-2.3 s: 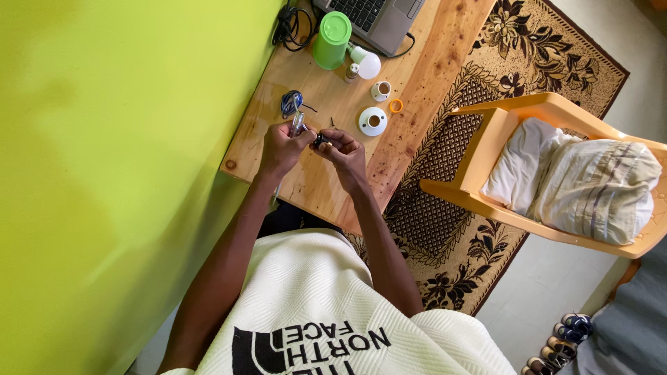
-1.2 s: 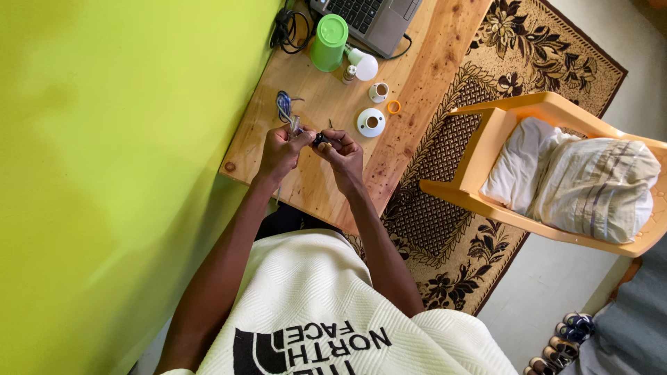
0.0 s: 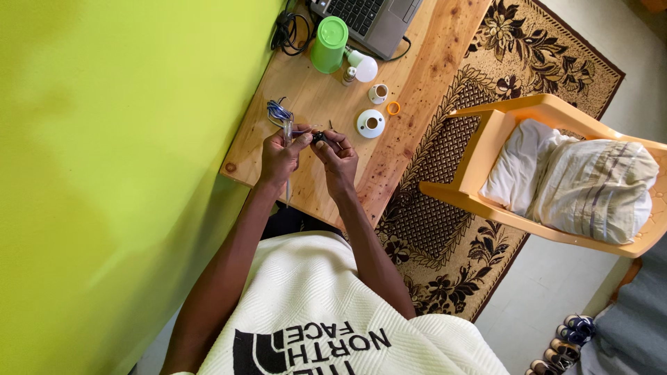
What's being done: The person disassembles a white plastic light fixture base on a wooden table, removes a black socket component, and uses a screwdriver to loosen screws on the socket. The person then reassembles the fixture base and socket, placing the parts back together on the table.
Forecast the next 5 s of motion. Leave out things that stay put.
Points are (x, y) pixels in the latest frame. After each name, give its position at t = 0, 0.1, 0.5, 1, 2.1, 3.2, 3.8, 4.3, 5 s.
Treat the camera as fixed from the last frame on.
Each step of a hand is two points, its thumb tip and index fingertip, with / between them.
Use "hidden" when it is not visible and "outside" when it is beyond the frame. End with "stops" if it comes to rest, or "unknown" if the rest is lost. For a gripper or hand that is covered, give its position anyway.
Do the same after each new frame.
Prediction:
clear-handled tester screwdriver: (288, 144) (286, 142) (289, 140) (287, 138) (312, 166) (313, 161) (316, 161) stops
coiled blue wire: (278, 111) (278, 112) (277, 119) (274, 133) (288, 130) stops
left hand: (307, 136)/(309, 132) (308, 134)/(310, 132) (306, 132)/(308, 132) (304, 132)/(307, 132) (318, 168)/(311, 158) (327, 159)/(312, 153) (323, 166)/(308, 167) (326, 169)/(309, 162) (317, 169)/(314, 163)

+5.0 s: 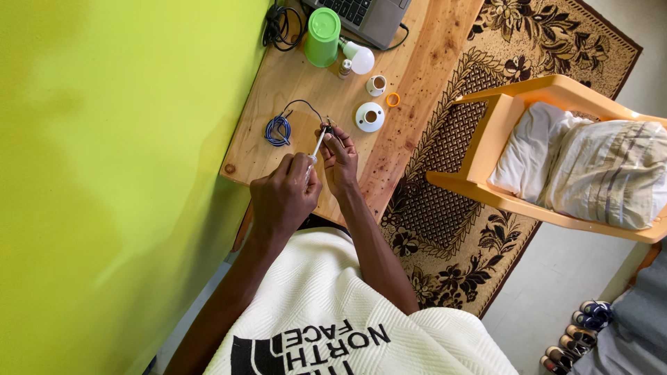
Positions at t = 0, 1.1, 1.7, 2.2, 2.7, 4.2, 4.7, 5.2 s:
left hand: (311, 168)/(307, 162) (311, 160)/(293, 167) (307, 158)/(290, 166) (303, 156)/(287, 170) (305, 156)/(288, 150) (310, 158)/(291, 155) (309, 165)/(305, 156) (309, 165)/(305, 157)

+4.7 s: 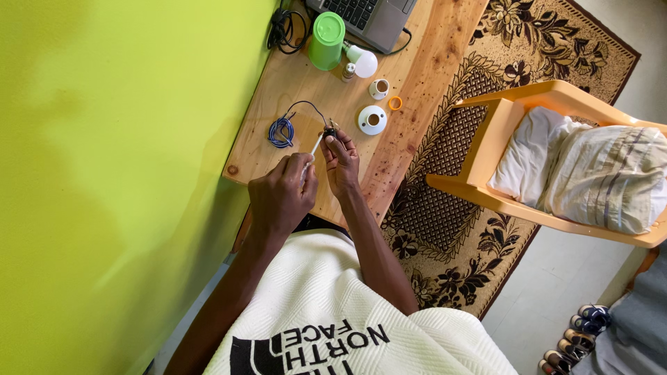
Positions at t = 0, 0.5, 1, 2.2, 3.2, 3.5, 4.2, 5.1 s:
clear-handled tester screwdriver: (310, 159) (310, 159) (309, 158) hidden (292, 170) (301, 168) (265, 161) hidden
black socket component: (329, 132) (330, 133) (330, 134) (327, 137) (325, 141) (323, 138) (350, 153) (364, 166)
coiled blue wire: (281, 132) (281, 132) (281, 132) (281, 132) (279, 127) (280, 126) (284, 125) (269, 119)
left hand: (310, 168)/(307, 159) (311, 168)/(307, 159) (312, 168)/(307, 160) (309, 159)/(293, 151) (320, 130)/(316, 138) (316, 125)/(316, 133) (280, 124)/(279, 121) (279, 136)/(270, 127)
right hand: (331, 140)/(336, 133) (330, 141)/(337, 134) (330, 142)/(336, 134) (329, 144)/(335, 135) (334, 143)/(330, 135) (333, 140)/(328, 134) (353, 156)/(356, 150) (369, 174)/(367, 157)

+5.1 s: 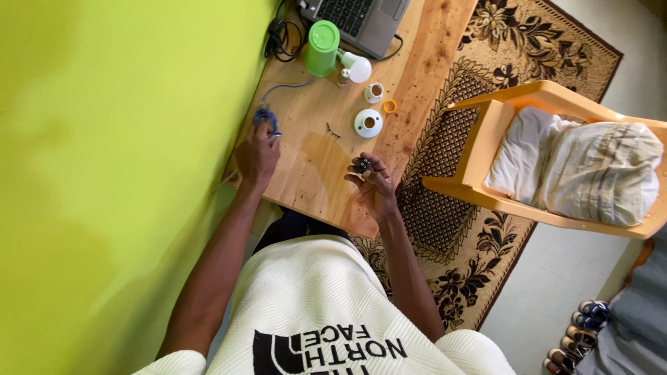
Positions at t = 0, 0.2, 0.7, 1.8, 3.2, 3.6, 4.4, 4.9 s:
clear-handled tester screwdriver: hidden hidden (321, 169) (304, 162) (324, 175) (329, 177) (342, 172) (339, 162)
black socket component: (362, 165) (361, 164) (358, 159) (347, 159) (347, 149) (350, 151) (374, 117) (382, 99)
left hand: (275, 139)/(267, 130) (266, 144)/(259, 128) (337, 164)/(337, 158) (316, 156)/(316, 158) (321, 182)/(321, 173) (326, 186)/(327, 173) (326, 196)/(343, 175) (317, 186)/(341, 166)
right hand: (366, 173)/(364, 156) (366, 173)/(367, 157) (361, 168)/(364, 154) (342, 165)/(350, 158) (343, 158)/(350, 143) (344, 158)/(350, 144) (364, 129)/(380, 106) (372, 111)/(390, 86)

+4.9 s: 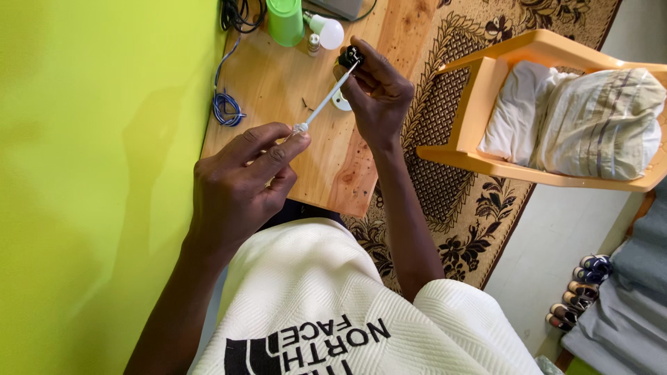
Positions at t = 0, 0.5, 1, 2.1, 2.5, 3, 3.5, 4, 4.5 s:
clear-handled tester screwdriver: (300, 129) (289, 123) (287, 122) (274, 116) (276, 110) (273, 109) (274, 108) (274, 109) (269, 107)
black socket component: (349, 57) (350, 49) (349, 44) (343, 41) stops
left hand: (280, 160)/(301, 133) (276, 142)/(274, 118) (277, 147)/(257, 132) (265, 139)/(255, 117) (266, 143)/(236, 114) (260, 132)/(243, 119) (260, 131)/(247, 119) (264, 127)/(245, 123) (263, 123)/(240, 117)
right hand: (340, 72)/(357, 41) (341, 64)/(360, 30) (340, 60)/(359, 26) (337, 59)/(353, 21) (339, 58)/(353, 20) (337, 57)/(352, 20) stops

